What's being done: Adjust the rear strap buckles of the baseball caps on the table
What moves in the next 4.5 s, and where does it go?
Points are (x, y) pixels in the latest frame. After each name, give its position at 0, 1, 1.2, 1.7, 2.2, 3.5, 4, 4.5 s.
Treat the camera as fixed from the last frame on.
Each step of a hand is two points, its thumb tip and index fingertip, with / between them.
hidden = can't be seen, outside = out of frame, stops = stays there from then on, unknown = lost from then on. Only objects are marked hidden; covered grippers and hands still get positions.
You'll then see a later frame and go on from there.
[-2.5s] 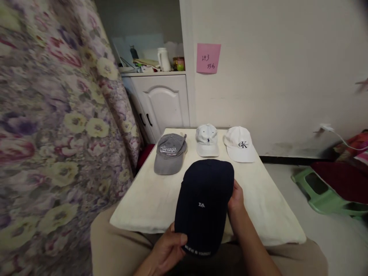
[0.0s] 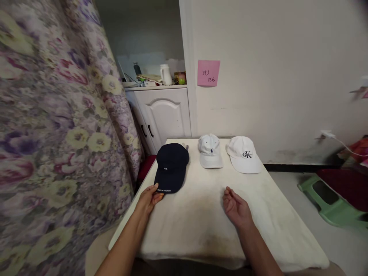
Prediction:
pale blue Polo cap: (210, 151) (210, 151) (210, 151) (209, 149) (208, 151) (214, 174) (238, 231) (229, 249)
left hand: (160, 185)/(158, 186) (157, 190)/(154, 186) (157, 193)/(152, 190) (160, 194)/(159, 194) (159, 194)/(158, 195) (185, 173)/(188, 164) (214, 209)/(208, 203) (218, 226)/(211, 220)
right hand: (230, 193)/(229, 188) (227, 190)/(228, 187) (225, 181)/(226, 178) (216, 164)/(218, 162) (214, 166)/(218, 166) unknown

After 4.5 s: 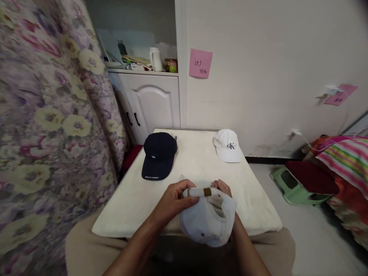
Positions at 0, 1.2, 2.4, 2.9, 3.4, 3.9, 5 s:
pale blue Polo cap: (207, 217) (196, 237) (203, 228) (207, 225) stops
left hand: (199, 199)/(194, 196) (203, 227)/(201, 212) (203, 210)/(201, 217) (207, 204)/(208, 215) (206, 205)/(207, 214) (207, 211)/(206, 216) (202, 214)/(199, 209)
right hand: (214, 182)/(214, 191) (201, 221)/(207, 219) (208, 207)/(208, 201) (209, 211)/(204, 203) (215, 202)/(215, 208) (212, 206)/(213, 211) (217, 198)/(214, 201)

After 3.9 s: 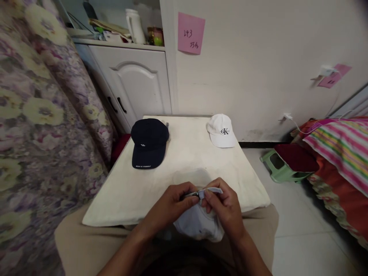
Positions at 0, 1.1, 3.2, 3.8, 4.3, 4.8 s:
pale blue Polo cap: (198, 216) (199, 213) (198, 195) (196, 187) (197, 186) (192, 180)
left hand: (200, 198)/(199, 202) (195, 201)/(192, 196) (173, 168)/(180, 167) (173, 161)/(182, 158) (175, 158)/(188, 157) (175, 164)/(178, 161)
right hand: (205, 193)/(207, 197) (210, 184)/(207, 187) (221, 167)/(209, 171) (214, 169)/(210, 169) (215, 163)/(211, 163) (212, 164)/(208, 161)

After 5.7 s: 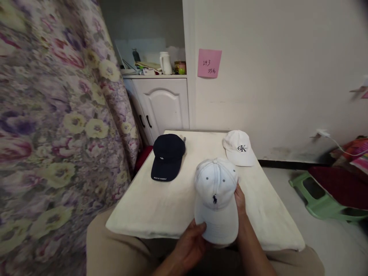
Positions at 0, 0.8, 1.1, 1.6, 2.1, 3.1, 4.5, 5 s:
pale blue Polo cap: (216, 199) (164, 141) (162, 147) (166, 153) stops
white CK cap: (239, 148) (239, 148) (239, 148) (239, 148) (239, 148) (239, 148) hidden (236, 141)
left hand: (206, 225)/(209, 213) (152, 154)/(152, 147) (150, 163)/(150, 156) (151, 168)/(152, 160) (152, 172)/(151, 167) (153, 177)/(148, 172) (168, 184)/(169, 178) (170, 186)/(172, 181)
right hand: (232, 179)/(222, 175) (224, 181)/(221, 177) (222, 181)/(219, 178) stops

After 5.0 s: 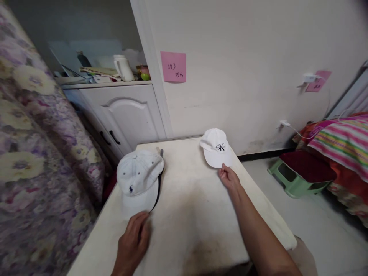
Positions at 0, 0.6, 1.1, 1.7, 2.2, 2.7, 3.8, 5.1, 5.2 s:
white CK cap: (217, 148) (214, 161) (212, 260) outside outside outside outside hidden hidden
left hand: (148, 225)/(150, 216) (157, 206)/(163, 191) (168, 238)/(176, 223) (190, 259)/(188, 265) (199, 258)/(195, 267) (201, 262)/(200, 274) (194, 275)/outside outside outside
right hand: (226, 161)/(222, 160) (213, 186)/(210, 184) unknown

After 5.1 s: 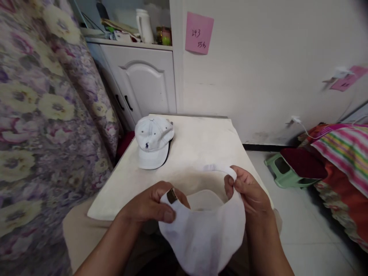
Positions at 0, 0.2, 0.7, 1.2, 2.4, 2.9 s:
white CK cap: (204, 228) (201, 228) (191, 223) (189, 215) (196, 207) (202, 204)
left hand: (171, 218)/(181, 214) (165, 204)/(173, 202) (162, 184)/(164, 184) (165, 175)/(171, 179) (176, 179)/(180, 178) (182, 227)/(190, 208)
right hand: (236, 182)/(234, 182) (237, 185)/(231, 180) (222, 192)/(222, 191) (220, 191)/(215, 191) (218, 187)/(210, 184) (225, 179)/(208, 178)

